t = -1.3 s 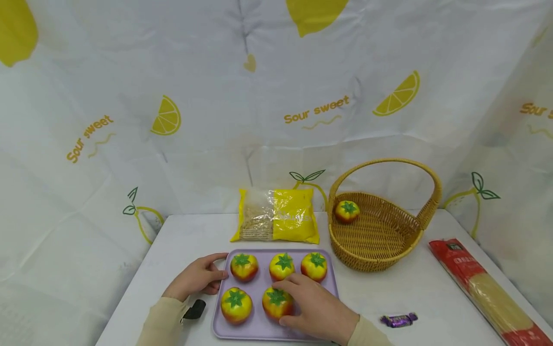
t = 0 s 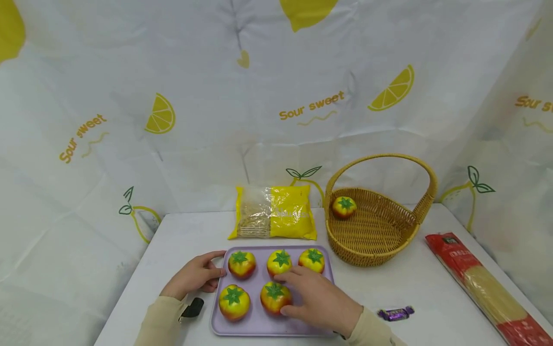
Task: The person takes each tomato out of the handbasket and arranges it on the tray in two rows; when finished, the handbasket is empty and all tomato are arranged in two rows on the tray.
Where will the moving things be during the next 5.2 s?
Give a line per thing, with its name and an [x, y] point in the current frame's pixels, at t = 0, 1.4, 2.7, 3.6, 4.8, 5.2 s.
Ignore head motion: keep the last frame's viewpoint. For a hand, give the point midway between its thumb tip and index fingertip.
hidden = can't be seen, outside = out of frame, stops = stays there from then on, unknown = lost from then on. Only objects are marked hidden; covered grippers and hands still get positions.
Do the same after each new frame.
yellow-red tomato with green top: [344, 207] [344, 207] [344, 208] [341, 210] [340, 233] [327, 266]
right hand: [283, 296] [338, 233] [354, 204] [350, 208] [350, 235] [336, 268]

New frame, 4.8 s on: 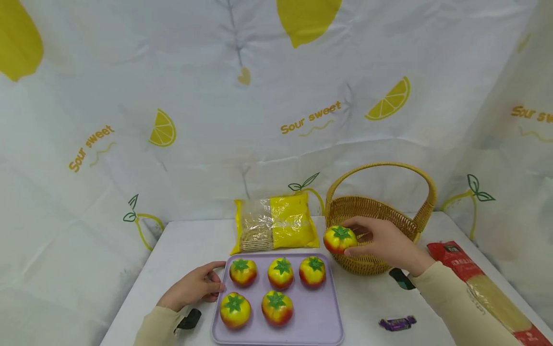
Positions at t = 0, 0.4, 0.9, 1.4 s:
yellow-red tomato with green top: [340, 239] [326, 273] [319, 301] [317, 306]
right hand: [350, 241] [336, 275] [327, 303] [325, 310]

